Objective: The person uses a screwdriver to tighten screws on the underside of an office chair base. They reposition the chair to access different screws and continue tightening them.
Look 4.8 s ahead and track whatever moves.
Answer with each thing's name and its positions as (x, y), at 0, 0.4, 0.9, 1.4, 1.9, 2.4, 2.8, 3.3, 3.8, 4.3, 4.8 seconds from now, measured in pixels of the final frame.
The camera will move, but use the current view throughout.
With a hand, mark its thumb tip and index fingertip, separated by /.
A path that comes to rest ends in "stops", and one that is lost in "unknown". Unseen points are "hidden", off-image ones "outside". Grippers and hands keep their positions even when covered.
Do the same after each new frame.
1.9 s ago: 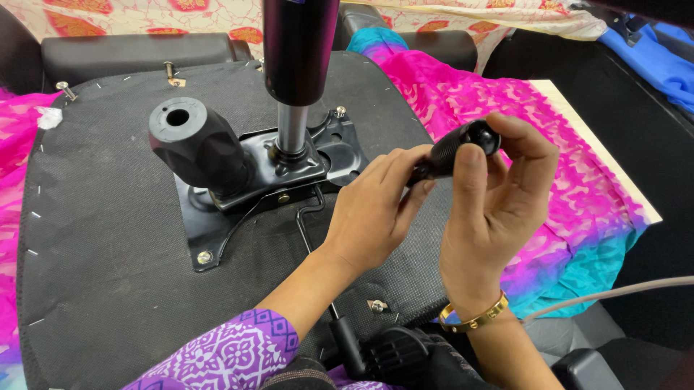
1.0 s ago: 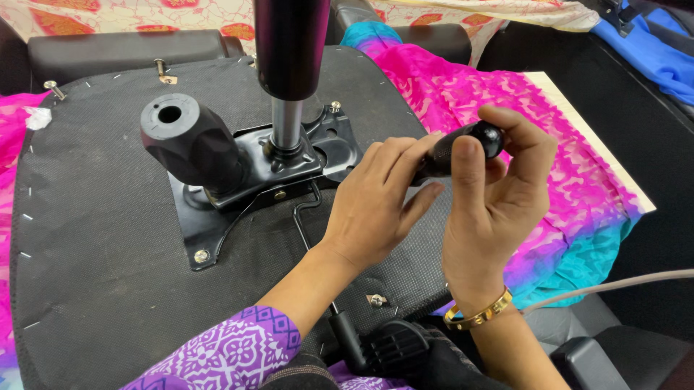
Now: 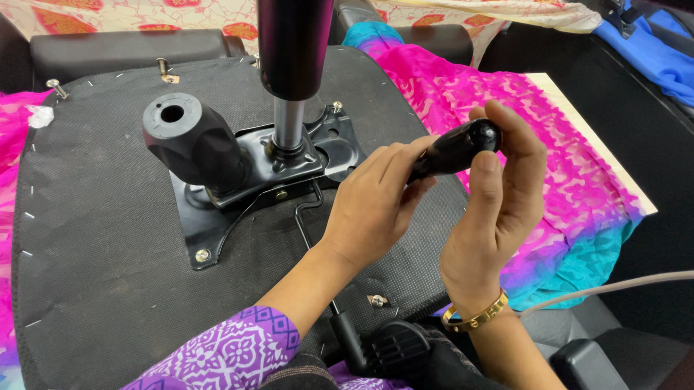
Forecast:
black-handled screwdriver: (452, 152) (437, 155) (436, 152) (436, 149) (432, 149) (431, 139) (444, 130) (444, 126) (439, 129) (441, 126) (442, 133)
left hand: (434, 181)/(434, 137) (428, 186)/(417, 144) (426, 189)/(422, 148) (430, 182)/(416, 132) (429, 178)/(415, 152) (385, 203)/(383, 174) (377, 202)/(380, 185) (387, 200)/(381, 189) (391, 195)/(382, 187) (390, 196)/(380, 190) (394, 192)/(381, 192)
right hand: (480, 160)/(496, 123) (445, 158)/(485, 136) (430, 156)/(478, 131) (439, 144)/(476, 118) (439, 150)/(452, 92) (415, 123)/(446, 97) (442, 99)/(475, 72) (440, 94)/(479, 70) (430, 124)/(482, 57) (427, 115)/(474, 59) (444, 115)/(485, 65)

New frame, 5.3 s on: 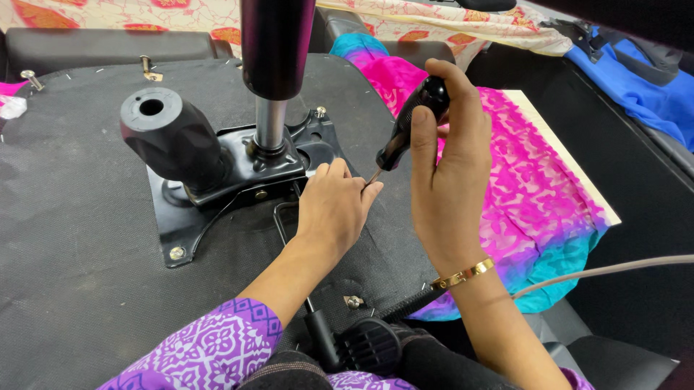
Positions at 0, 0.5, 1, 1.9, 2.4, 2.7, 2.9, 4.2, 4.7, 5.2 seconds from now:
black-handled screwdriver: (407, 131) (402, 124) (401, 119) (407, 119) (409, 128) (417, 125) (425, 124) (412, 122) stops
right hand: (413, 107)/(433, 75) (405, 92)/(427, 67) (405, 84)/(428, 54) (397, 96)/(434, 56) (402, 111)/(427, 51) (419, 107)/(435, 59) (429, 103)/(446, 58) (412, 90)/(429, 61) (415, 87)/(437, 62) (428, 105)/(432, 63)

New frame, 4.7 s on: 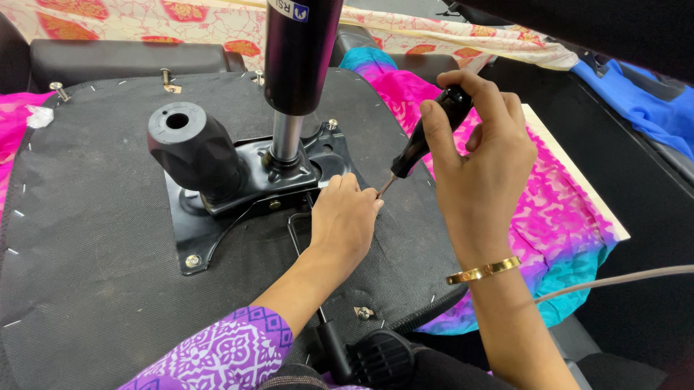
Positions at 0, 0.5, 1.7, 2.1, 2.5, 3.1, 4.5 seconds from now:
black-handled screwdriver: (422, 139) (419, 144) (423, 139) (418, 151) (414, 156) (423, 150) (445, 219)
left hand: (382, 202)/(372, 204) (384, 202)/(372, 204) (382, 203)/(371, 204) (383, 204)/(372, 202) (384, 204)/(370, 205) (384, 203)/(374, 203) (383, 224)/(374, 184)
right hand: (423, 106)/(444, 83) (437, 124)/(441, 85) (437, 103)/(451, 83) (416, 106)/(447, 111) (414, 128)/(426, 98) (422, 135)/(440, 94) (434, 215)/(458, 210)

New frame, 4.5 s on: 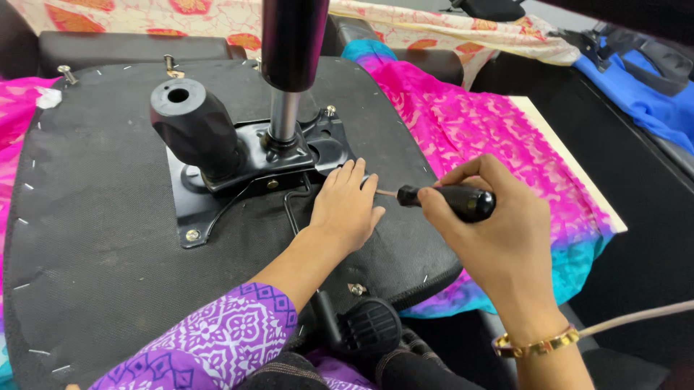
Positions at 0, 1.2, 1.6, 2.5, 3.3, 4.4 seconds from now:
black-handled screwdriver: (436, 199) (439, 249) (430, 256) (412, 223) (407, 216) (407, 215)
left hand: (380, 212)/(372, 173) (383, 233)/(370, 183) (256, 204)/(272, 212) (244, 276)/(221, 235) (132, 168)/(118, 140) (185, 96)/(175, 84)
right hand: (426, 195)/(449, 191) (454, 274)/(452, 243) (442, 283)/(438, 255) (415, 247)/(423, 227) (412, 242)/(420, 221) (409, 238)/(418, 217)

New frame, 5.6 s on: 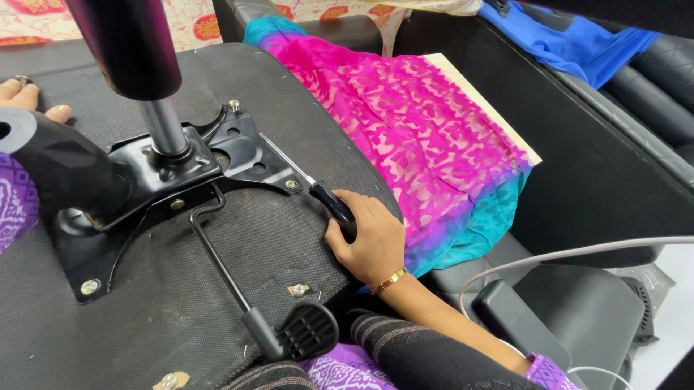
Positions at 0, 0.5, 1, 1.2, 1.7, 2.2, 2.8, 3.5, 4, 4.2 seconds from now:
black-handled screwdriver: (323, 196) (327, 191) (330, 191) (329, 190) (324, 167) (308, 136) (326, 178) (267, 180) (313, 242) (313, 242)
black office chair: (170, 193) (170, 193) (170, 193) (170, 193) (170, 193) (170, 193) (170, 193) (170, 193) (186, 197) (181, 195)
long silver screw: (23, 82) (74, 91) (105, 120) hidden hidden hidden (53, 282) stops
left hand: (78, 102)/(64, 93) (66, 104)/(53, 97) (63, 99)/(53, 95) (64, 111)/(56, 107) (38, 210)/(9, 193) (59, 207)/(31, 178) (59, 169)/(43, 169) (25, 252)/outside outside outside
right hand: (333, 220)/(337, 195) (338, 218)/(340, 192) (339, 218)/(340, 193) (339, 217)/(340, 192) (332, 193)/(349, 171) (312, 138)/(335, 120) (336, 185)/(358, 166) (296, 183)/(308, 157) (373, 199)/(400, 168) (373, 200)/(397, 191)

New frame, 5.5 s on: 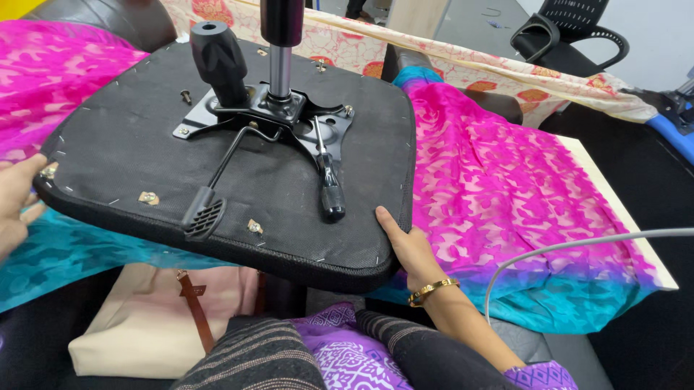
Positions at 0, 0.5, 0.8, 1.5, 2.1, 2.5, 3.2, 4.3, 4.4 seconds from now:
left hand: (38, 162)/(54, 167) (168, 238)/(210, 262) (169, 247)/(195, 256) (163, 266)/(142, 258) (143, 242)/(175, 251) (155, 234)/(174, 252) (143, 232)/(171, 261) (111, 165)/(112, 203) (116, 169)/(118, 204)
right hand: (380, 212)/(385, 226) (387, 212)/(398, 240) (400, 188)/(402, 205) (370, 224)/(380, 240) (389, 112)/(403, 104) (379, 111)/(398, 99) (383, 108)/(407, 112) (397, 139)/(416, 155) (395, 139)/(419, 144)

